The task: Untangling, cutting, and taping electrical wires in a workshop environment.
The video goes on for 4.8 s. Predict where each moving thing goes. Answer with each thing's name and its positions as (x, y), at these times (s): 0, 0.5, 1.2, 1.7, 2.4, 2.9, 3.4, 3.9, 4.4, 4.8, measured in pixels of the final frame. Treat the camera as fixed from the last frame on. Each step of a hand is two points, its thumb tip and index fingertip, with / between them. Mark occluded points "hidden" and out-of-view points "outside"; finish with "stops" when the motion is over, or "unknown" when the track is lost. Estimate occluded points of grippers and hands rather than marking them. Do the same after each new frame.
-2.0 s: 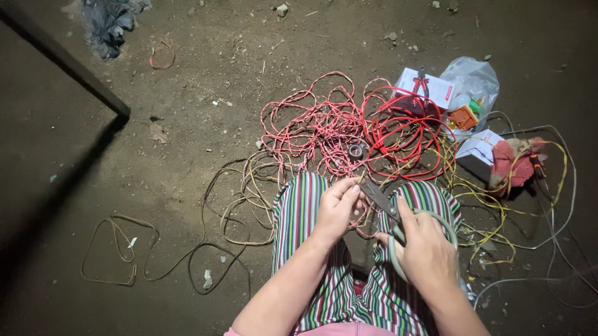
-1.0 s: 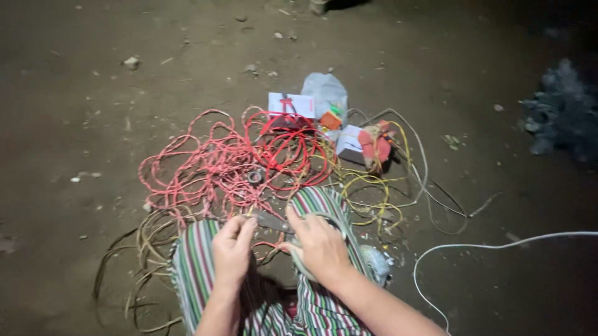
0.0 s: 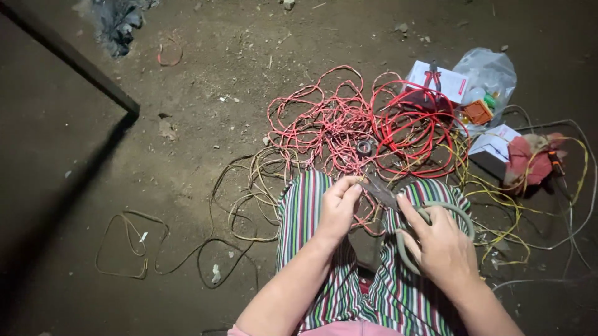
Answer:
large scissors with gray-green handles: (398, 206) (398, 211) (398, 214) (401, 212) (402, 212) (401, 211) (402, 210) (401, 207) (411, 207) (401, 207)
left hand: (357, 189)/(366, 183) (366, 195)/(370, 185) (367, 196)/(368, 197) (368, 195)/(370, 189) (371, 196)/(370, 186) (371, 194)/(370, 195) (362, 189)/(370, 180) (363, 188)/(365, 182) (362, 189)/(371, 178) (361, 188)/(371, 177)
right hand: (404, 234)/(402, 197) (396, 231)/(402, 196) (393, 234)/(398, 199) (397, 235)/(403, 195) (399, 235)/(404, 197) (398, 235)/(403, 196) (400, 235)/(406, 198) (411, 229)/(403, 191) (399, 234)/(409, 191) (388, 253)/(407, 192)

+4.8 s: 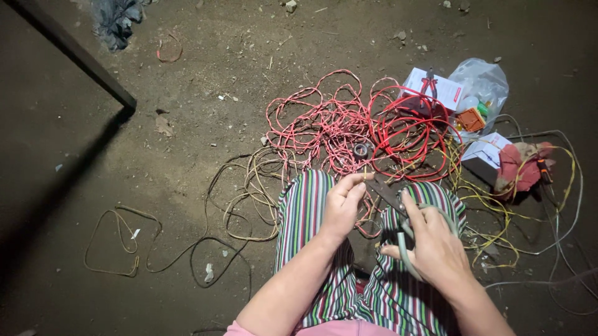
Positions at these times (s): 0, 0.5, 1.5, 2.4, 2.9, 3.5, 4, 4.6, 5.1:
left hand: (361, 188)/(372, 178) (371, 194)/(374, 182) (372, 193)/(374, 194) (377, 194)/(377, 186) (376, 194)/(377, 193) (369, 190)/(377, 182) (367, 189)/(377, 184) (368, 190)/(370, 191) (369, 190)/(369, 194)
right hand: (386, 253)/(406, 194) (384, 248)/(406, 195) (380, 237)/(410, 190) (384, 246)/(407, 194) (382, 241)/(406, 194) (388, 229)/(413, 187) (385, 246)/(409, 198) (381, 232)/(404, 194) (381, 224)/(401, 190)

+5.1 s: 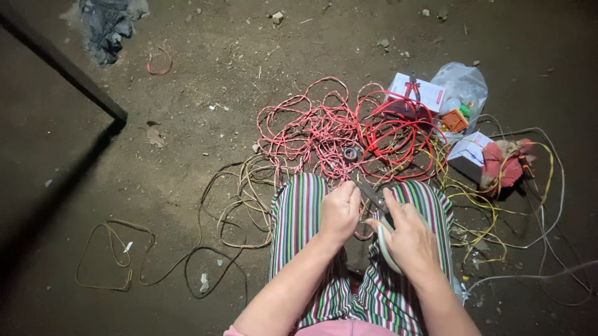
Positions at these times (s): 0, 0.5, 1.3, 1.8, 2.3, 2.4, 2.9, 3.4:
large scissors with gray-green handles: (380, 208) (379, 206) (405, 214) (381, 206) (380, 206) (379, 205) (390, 182) (384, 216)
red and white twisted wire: (354, 184) (353, 183) (345, 177) (349, 178) (348, 179) (349, 179) (374, 198) (352, 183)
left hand: (356, 192)/(357, 195) (355, 189)/(360, 185) (343, 183)/(352, 170) (347, 186)/(355, 178) (349, 188)/(355, 178) (349, 188)/(357, 179) (368, 202)/(378, 195) (348, 192)/(356, 179)
right hand: (371, 224)/(388, 190) (370, 220)/(383, 189) (392, 223)/(406, 189) (371, 225)/(387, 189) (369, 222)/(385, 188) (367, 221)/(382, 187) (386, 198)/(396, 171) (378, 237)/(393, 198)

